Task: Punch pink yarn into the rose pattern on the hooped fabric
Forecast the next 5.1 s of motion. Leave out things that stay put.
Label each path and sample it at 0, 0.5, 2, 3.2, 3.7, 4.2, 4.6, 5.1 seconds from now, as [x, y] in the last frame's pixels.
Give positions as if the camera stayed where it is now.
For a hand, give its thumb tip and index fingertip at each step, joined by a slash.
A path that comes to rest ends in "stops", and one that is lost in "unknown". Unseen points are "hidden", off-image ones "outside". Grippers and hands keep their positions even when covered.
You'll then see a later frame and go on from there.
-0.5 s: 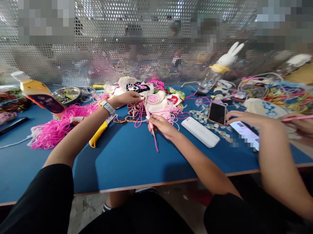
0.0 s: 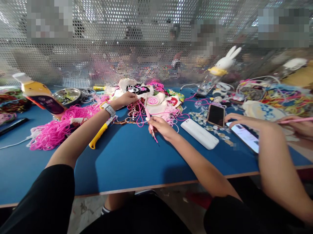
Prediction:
pink punch needle: [150, 121] [148, 122] [136, 140] [149, 135] [150, 136] [148, 136] [148, 137] [147, 134]
pink yarn strand: [139, 114] [138, 114] [140, 134] [151, 129] [134, 136] [135, 135] [135, 135] [134, 132]
left hand: [139, 99]/[136, 104] [155, 144]/[162, 136] [144, 127]/[140, 123] [139, 132]/[150, 128] [140, 135]/[143, 117] [138, 136]/[145, 117] [138, 135]/[145, 115] [138, 131]/[144, 113]
right hand: [226, 128]/[226, 125] [200, 124]/[204, 125] [135, 141]/[131, 145] [140, 137]/[144, 145] [140, 140]/[145, 145] [139, 140]/[149, 145] [140, 141]/[147, 146] [140, 137]/[147, 143]

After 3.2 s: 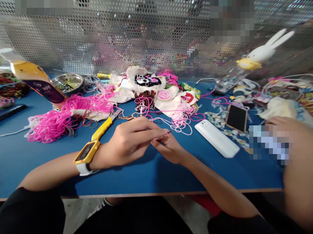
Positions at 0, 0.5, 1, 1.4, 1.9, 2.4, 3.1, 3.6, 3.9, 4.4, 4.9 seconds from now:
pink punch needle: [161, 138] [162, 139] [160, 139] [160, 139] [158, 136] [150, 141] [161, 146] [163, 145] [167, 149] [169, 151] [170, 147]
pink yarn strand: [167, 133] [146, 140] [147, 139] [147, 138] [145, 134] [148, 133] [153, 143] [153, 143] [157, 146] [158, 148] [157, 145]
left hand: [154, 138]/[173, 137] [155, 142]/[166, 123] [153, 142]/[168, 121] [153, 142]/[168, 119] [153, 136]/[166, 114] [157, 123]/[160, 110] [153, 123]/[149, 118] [147, 123]/[144, 129] [151, 126]/[144, 137] [154, 130]/[149, 139] [150, 126]/[148, 130]
right hand: [150, 140]/[154, 148] [150, 142]/[156, 149] [149, 144]/[161, 149] [150, 144]/[158, 150] [150, 139]/[157, 146] [146, 139]/[144, 146] [152, 125]/[150, 120] [152, 130]/[157, 130] [153, 138]/[155, 129] [158, 134]/[159, 133] [155, 130]/[161, 130]

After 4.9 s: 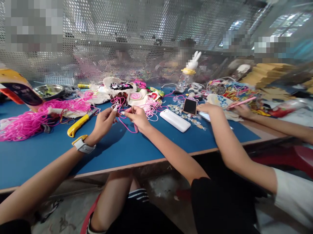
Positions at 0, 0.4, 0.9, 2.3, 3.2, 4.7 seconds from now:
pink punch needle: [135, 125] [136, 123] [134, 124] [122, 133] [122, 129] [131, 128]
pink yarn strand: [125, 125] [125, 126] [126, 129] [117, 129] [116, 126] [119, 126]
left hand: [117, 110]/[118, 116] [119, 113]/[121, 117] [123, 116]/[124, 116] [110, 106]/[108, 115] [108, 103]/[110, 108] [118, 110]/[118, 108]
right hand: [120, 111]/[127, 113] [127, 114]/[130, 103] [126, 114]/[133, 108] [115, 124]/[121, 115] [117, 118]/[120, 117] [125, 109]/[132, 112]

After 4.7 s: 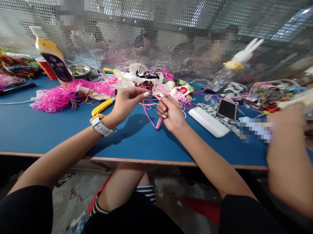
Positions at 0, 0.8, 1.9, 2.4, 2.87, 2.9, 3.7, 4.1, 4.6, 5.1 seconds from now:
pink punch needle: [160, 119] [160, 120] [161, 120] [155, 118] [159, 111] [159, 111] [159, 112] stops
pink yarn strand: [147, 114] [150, 115] [152, 114] [147, 113] [145, 110] [145, 110] [147, 107] [146, 106] [147, 110] [148, 112]
left hand: [152, 94]/[150, 92] [155, 100]/[152, 92] [154, 94]/[143, 86] [155, 100]/[142, 89] [150, 91]/[148, 88] [149, 89]/[147, 87] [145, 85]/[139, 81] [136, 79]/[131, 73] [150, 95]/[150, 86] [153, 97]/[149, 87]
right hand: [158, 95]/[164, 100] [156, 96]/[160, 100] [152, 101]/[154, 103] [153, 103]/[157, 101] [155, 97]/[157, 98] [155, 97]/[157, 98] [153, 98]/[156, 99] [153, 100]/[157, 101] [155, 98]/[156, 99] [154, 99]/[154, 101]

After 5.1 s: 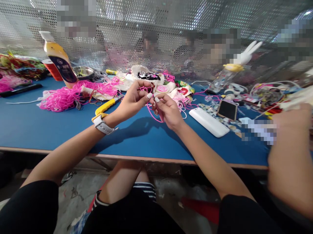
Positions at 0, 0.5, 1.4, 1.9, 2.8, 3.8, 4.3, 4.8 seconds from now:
pink yarn strand: [150, 112] [150, 112] [150, 112] [150, 111] [150, 110] [158, 118] [160, 105] [155, 113]
left hand: [154, 97]/[151, 88] [153, 97]/[147, 89] [152, 98]/[147, 88] [152, 97]/[148, 89] [135, 74]/[147, 79] [154, 113]/[162, 112] [158, 121]/[165, 121] [160, 102]/[156, 110]

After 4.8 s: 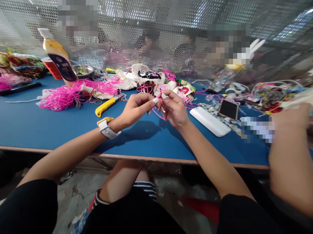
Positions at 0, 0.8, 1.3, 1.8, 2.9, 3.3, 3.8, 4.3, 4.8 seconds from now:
pink punch needle: [164, 112] [164, 112] [163, 112] [163, 113] [159, 107] [159, 105] [158, 105] [154, 106] [153, 108]
pink yarn strand: [156, 112] [157, 112] [156, 111] [154, 110] [153, 107] [154, 105] [155, 104] [146, 103] [143, 98]
left hand: [162, 101]/[157, 109] [159, 104]/[156, 108] [160, 99]/[157, 108] [157, 99]/[156, 108] [157, 98]/[155, 107] [157, 97]/[153, 92] [157, 97]/[155, 98] [149, 94]/[146, 97] [134, 77]/[134, 82]
right hand: [161, 96]/[161, 97] [159, 100]/[158, 98] [160, 99]/[158, 99] [159, 101]/[157, 100] [156, 100]/[156, 102] [158, 99]/[158, 102] [157, 100]/[156, 103] [151, 106]/[150, 108] [150, 109]/[148, 110]

